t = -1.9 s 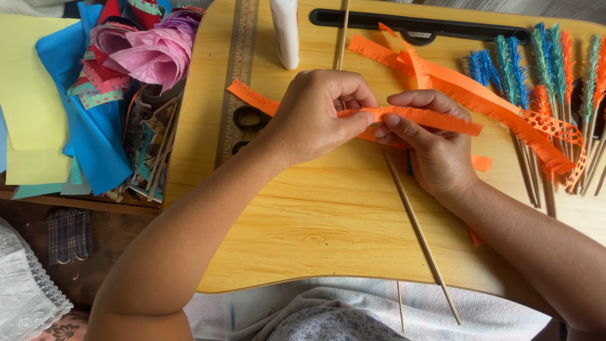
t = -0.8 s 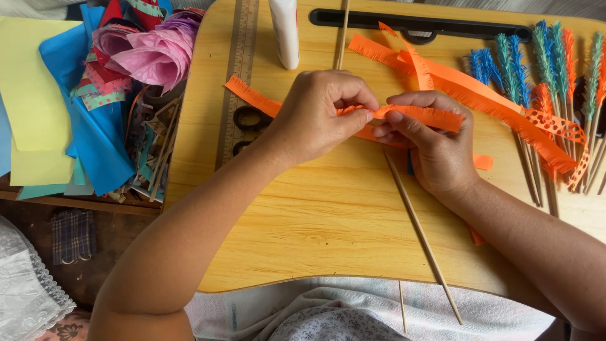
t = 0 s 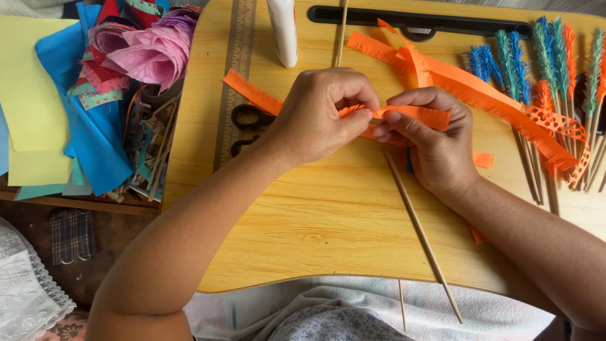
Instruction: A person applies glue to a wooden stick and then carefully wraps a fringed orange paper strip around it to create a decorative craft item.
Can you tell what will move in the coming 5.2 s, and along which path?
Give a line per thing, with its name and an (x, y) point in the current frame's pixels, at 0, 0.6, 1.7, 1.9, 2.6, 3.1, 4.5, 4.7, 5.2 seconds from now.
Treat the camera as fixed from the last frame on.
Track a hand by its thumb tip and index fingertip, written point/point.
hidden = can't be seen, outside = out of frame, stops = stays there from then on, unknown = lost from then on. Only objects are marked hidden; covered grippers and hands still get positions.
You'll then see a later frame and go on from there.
fringed orange paper strip: (343, 112) (340, 111) (336, 111) (272, 92) (265, 94) (267, 95) (332, 97) (332, 99) (321, 91)
left hand: (367, 109)/(374, 115) (369, 109)/(370, 115) (374, 114)/(370, 114) (372, 113)/(371, 123) (367, 107)/(368, 114) (367, 113)/(369, 107) (362, 105)/(369, 89) (365, 106)/(368, 108) (352, 105)/(365, 64)
right hand: (389, 115)/(394, 108) (385, 118)/(391, 103) (384, 121)/(386, 107) (385, 121)/(383, 113) (388, 118)/(384, 107) (388, 117)/(384, 103) (395, 110)/(397, 98) (388, 118)/(392, 96) (399, 107)/(413, 82)

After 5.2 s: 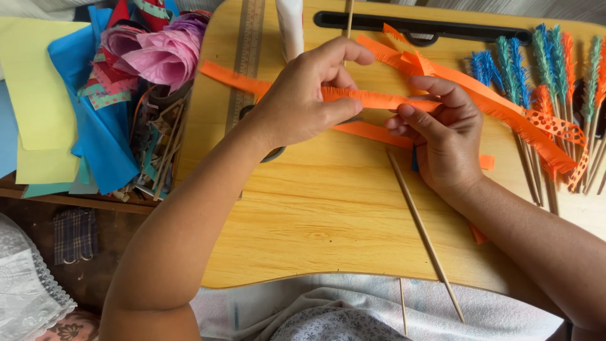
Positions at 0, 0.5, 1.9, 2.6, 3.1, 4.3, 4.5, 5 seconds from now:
fringed orange paper strip: (328, 94) (366, 162) (384, 189) (383, 207) (381, 210) (393, 205) (394, 206) (398, 207)
wooden stick with glued tip: (349, 21) (349, 21) (375, 35) (380, 67) (371, 85) (362, 88) stops
left hand: (357, 106)/(370, 68) (378, 186)/(418, 128) (343, 57)/(340, 64) (326, 86)/(339, 77) (331, 95)/(334, 90) (326, 92)/(325, 98) stops
right hand: (402, 110)/(416, 86) (419, 97)/(440, 67) (414, 96)/(415, 89) (421, 94)/(429, 86) (419, 95)/(429, 85) (417, 95)/(425, 88) stops

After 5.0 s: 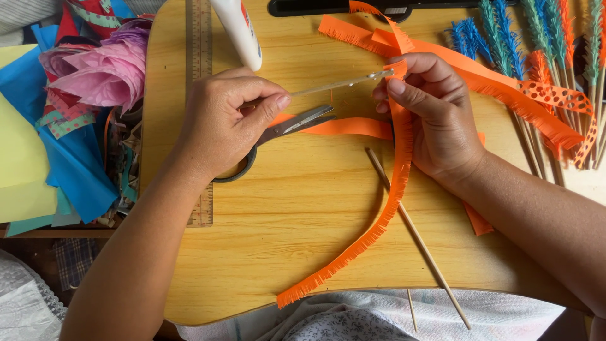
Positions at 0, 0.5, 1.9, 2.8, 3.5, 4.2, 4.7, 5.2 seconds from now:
fringed orange paper strip: (385, 214) (389, 213) (378, 220) (379, 208) (402, 212) (398, 217) (395, 219) (392, 224)
wooden stick with glued tip: (320, 88) (320, 90) (326, 97) (319, 85) (331, 91) (340, 100) (344, 102) (353, 100)
left hand: (284, 95)/(285, 103) (283, 96)/(284, 104) (289, 98)/(287, 104) (283, 88)/(282, 92) (298, 85)/(300, 103) (310, 96)/(309, 115) (315, 98)/(310, 119) (371, 119)/(377, 73)
right hand: (390, 87)/(397, 71) (387, 93)/(393, 72) (420, 94)/(407, 88) (446, 63)/(411, 69) (427, 84)/(417, 71) (436, 101)/(430, 83) (443, 110)/(437, 88) (426, 112)/(426, 91)

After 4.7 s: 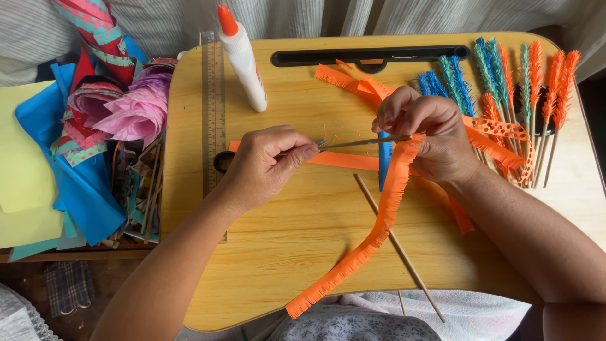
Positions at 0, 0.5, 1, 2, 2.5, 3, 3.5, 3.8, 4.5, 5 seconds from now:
fringed orange paper strip: (379, 234) (377, 238) (370, 244) (375, 229) (373, 230) (377, 228) (374, 206) (374, 206) (378, 205) (379, 205)
wooden stick with glued tip: (337, 145) (343, 142) (331, 151) (355, 132) (354, 131) (345, 126) (348, 112) (347, 106) (342, 109) (340, 109)
left hand: (315, 142)/(311, 157) (358, 162)/(361, 136) (393, 161)/(389, 146) (318, 133)/(316, 125) (317, 129)/(314, 126) (312, 122)/(308, 121) (303, 119)/(304, 114) (300, 117)/(306, 108) (296, 113)/(298, 110) (296, 113)/(297, 110)
right hand: (410, 152)/(406, 134) (398, 153)/(398, 136) (398, 161)/(402, 147) (431, 150)/(434, 135) (429, 150)/(432, 135) (425, 146)/(425, 130) (417, 116)/(423, 101) (417, 112)/(424, 97) (409, 114)/(418, 93) (409, 114)/(416, 95)

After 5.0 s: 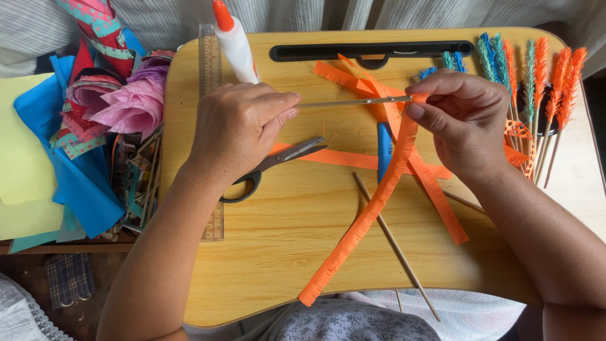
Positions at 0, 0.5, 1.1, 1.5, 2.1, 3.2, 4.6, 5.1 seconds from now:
fringed orange paper strip: (377, 202) (380, 202) (381, 200) (383, 198) (381, 200) (372, 207) (371, 206) (363, 218)
wooden stick with glued tip: (339, 103) (340, 103) (339, 98) (341, 98) (340, 98) (349, 111) (350, 116) (324, 125)
left hand: (295, 107)/(295, 103) (291, 105)/(298, 102) (291, 104)/(301, 95) (293, 104)/(300, 94) (293, 105)/(299, 96) (302, 114)/(311, 103) (316, 121)/(317, 121) (373, 144)/(366, 140)
right hand: (410, 109)/(417, 90) (410, 109)/(418, 89) (411, 108)/(418, 86) (411, 106)/(416, 86) (414, 106)/(418, 85) (429, 121)/(424, 105) (428, 120)/(422, 107) (404, 136)/(401, 128)

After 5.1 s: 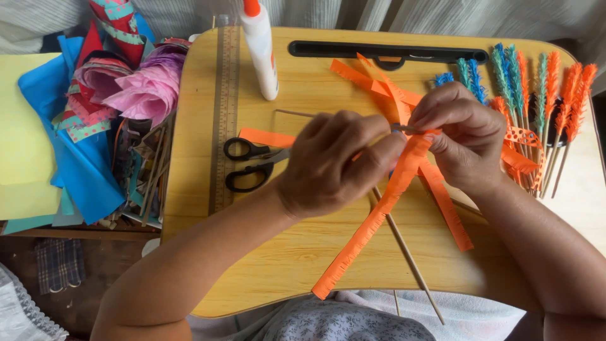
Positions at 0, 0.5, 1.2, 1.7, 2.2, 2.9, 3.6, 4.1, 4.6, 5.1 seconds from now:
fringed orange paper strip: (377, 216) (377, 216) (383, 208) (376, 205) (345, 169) (338, 155) (341, 154) stops
wooden stick with glued tip: (346, 121) (341, 136) (343, 139) (362, 140) (368, 140) (357, 138) (358, 138) stops
left hand: (397, 142)/(391, 137) (390, 145)/(394, 155) (393, 141)/(392, 145) (394, 143)/(393, 140) (376, 119)/(377, 118) (371, 110)/(370, 114) (373, 109)/(370, 111) (377, 115)/(374, 117) stops
right hand: (424, 137)/(421, 129) (418, 151)/(414, 144) (412, 150)/(408, 147) (410, 147)/(409, 144) (409, 145)/(408, 141) (407, 142)/(408, 132) (406, 144)/(414, 132) (401, 155)/(415, 140) (404, 150)/(417, 137) (405, 147)/(418, 133)

